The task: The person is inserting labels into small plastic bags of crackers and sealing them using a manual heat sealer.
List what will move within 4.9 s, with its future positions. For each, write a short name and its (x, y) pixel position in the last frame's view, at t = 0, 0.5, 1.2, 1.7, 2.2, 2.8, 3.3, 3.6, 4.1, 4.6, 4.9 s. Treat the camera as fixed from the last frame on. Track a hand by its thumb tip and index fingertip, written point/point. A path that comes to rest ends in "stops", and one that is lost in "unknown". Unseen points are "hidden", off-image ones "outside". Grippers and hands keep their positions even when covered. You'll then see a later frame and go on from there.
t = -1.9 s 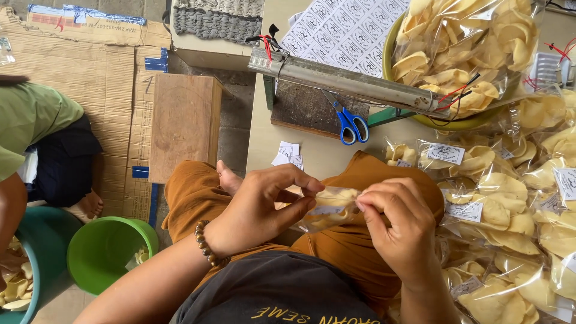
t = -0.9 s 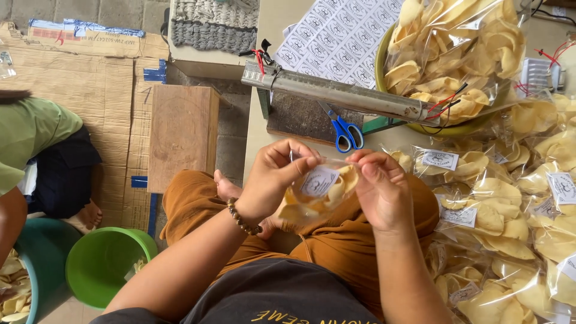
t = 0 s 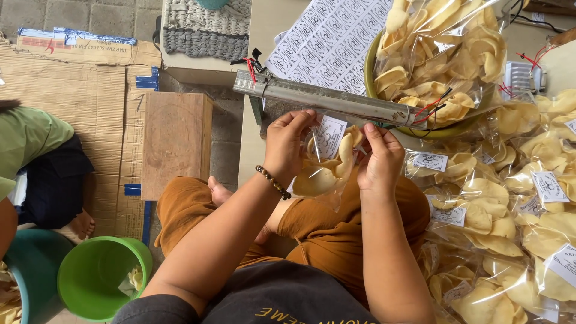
small clear bag of crackers: (328, 160) (328, 161) (329, 161) (328, 161) (328, 162) (328, 163) (328, 162) (328, 162) (317, 196) (318, 238) (326, 245)
left hand: (311, 114)/(312, 114) (312, 111)/(310, 113) (311, 111)/(309, 113) (311, 110)/(310, 112) (310, 110)/(309, 111) (311, 109)/(309, 112) (310, 109)/(309, 113) (309, 109)/(309, 113) (318, 173)/(318, 175) (302, 218)/(305, 214) (302, 223)/(305, 218)
right hand: (371, 124)/(370, 128) (374, 123)/(373, 129) (375, 121)/(375, 128) (375, 123)/(375, 129) (373, 122)/(374, 128) (373, 122)/(373, 128) (372, 123)/(374, 129) (372, 124)/(372, 129) (333, 175)/(339, 158) (337, 212)/(334, 209) (359, 220)/(364, 218)

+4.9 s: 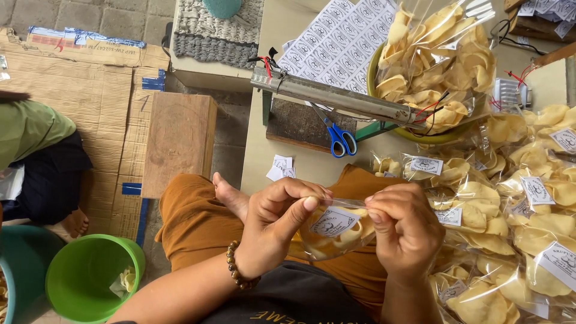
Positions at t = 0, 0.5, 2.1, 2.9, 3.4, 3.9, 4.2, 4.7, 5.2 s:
small clear bag of crackers: hidden hidden hidden (455, 24) (384, 104) (274, 228) (233, 220) (223, 209) (233, 206)
left hand: (314, 205)/(316, 201) (319, 215)/(319, 212) (267, 226)/(257, 154) (251, 196)/(235, 157) (353, 197)/(341, 131) (280, 249)/(281, 188) (223, 230)/(226, 191) (224, 228)/(218, 182) (241, 229)/(227, 180)
right hand: (367, 207)/(371, 205) (364, 219)/(363, 211) (569, 229)/(569, 175) (475, 19)/(487, 14) unknown

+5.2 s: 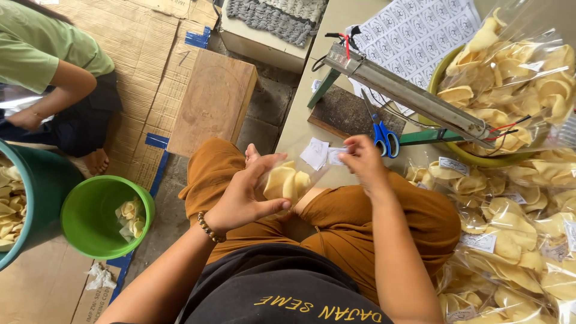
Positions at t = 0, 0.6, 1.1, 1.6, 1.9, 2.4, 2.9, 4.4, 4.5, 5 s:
small clear bag of crackers: (286, 183) (317, 212) (309, 232) (313, 222) (325, 216) (348, 210) (349, 222) (391, 151) stops
white printed paper label: (337, 156) (339, 194) (331, 216) (321, 212) (328, 210) (340, 220) (345, 227) (395, 131) stops
left hand: (291, 208)/(285, 156) (315, 230)/(325, 191) (321, 242)/(330, 203) (330, 226)/(333, 202) (337, 218)/(344, 188) (329, 204)/(332, 191) (321, 195)/(314, 190) (382, 98)/(382, 99) stops
right hand: (342, 156)/(346, 145) (360, 193)/(351, 186) (350, 216)/(356, 225) (346, 210)/(345, 211) (381, 201)/(378, 186) (399, 224)/(401, 215) (404, 225)/(419, 217) (447, 127)/(446, 130) stops

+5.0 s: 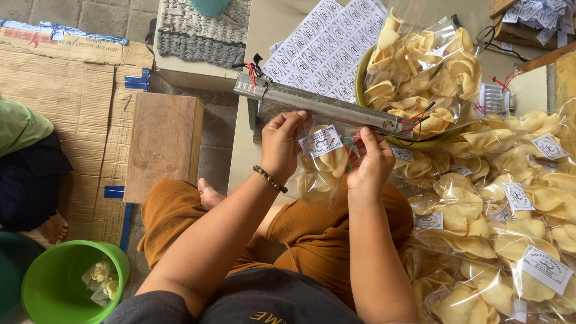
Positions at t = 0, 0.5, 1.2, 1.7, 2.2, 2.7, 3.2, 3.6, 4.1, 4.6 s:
small clear bag of crackers: (322, 160) (321, 159) (320, 158) (318, 160) (300, 179) (300, 234) (299, 239) (301, 247) (307, 252) (351, 315)
white printed paper label: (320, 141) (319, 140) (318, 138) (316, 139) (300, 171) (303, 231) (297, 233) (305, 248) (316, 263) hidden
left hand: (301, 113)/(301, 115) (301, 111)/(301, 114) (300, 110)/(299, 112) (296, 111)/(296, 113) (289, 145)/(287, 147) (293, 213)/(295, 208) (271, 208)/(269, 203) (300, 230)/(300, 226) (305, 278)/(315, 191) outside
right hand: (367, 129)/(368, 132) (366, 128)/(367, 130) (365, 127)/(365, 129) (361, 126)/(363, 129) (348, 150)/(350, 142) (316, 205)/(312, 198) (352, 209)/(356, 216) (316, 224)/(313, 217) (358, 241)/(348, 231) (340, 309)/(321, 288)

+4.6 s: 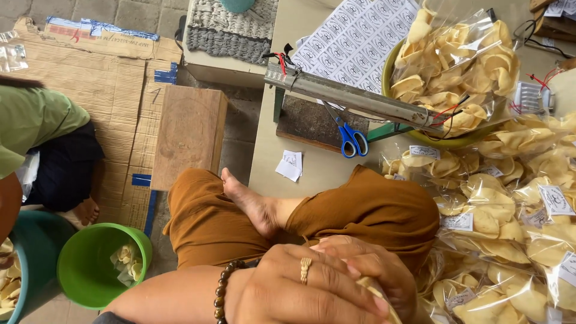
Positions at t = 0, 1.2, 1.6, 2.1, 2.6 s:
small clear bag of crackers: hidden (530, 130) (335, 196) (225, 206) (257, 215)
white printed paper label: (291, 165) (291, 165) (291, 165) (289, 160) (308, 159)
left hand: (346, 323)/(366, 323) (309, 235)/(310, 183) (326, 227)/(326, 173) (228, 229)/(211, 173) (259, 236)/(262, 186)
right hand: (361, 291)/(342, 270) (550, 150)/(555, 145) (364, 201)/(366, 190) (288, 171)/(293, 165) (309, 163)/(303, 160)

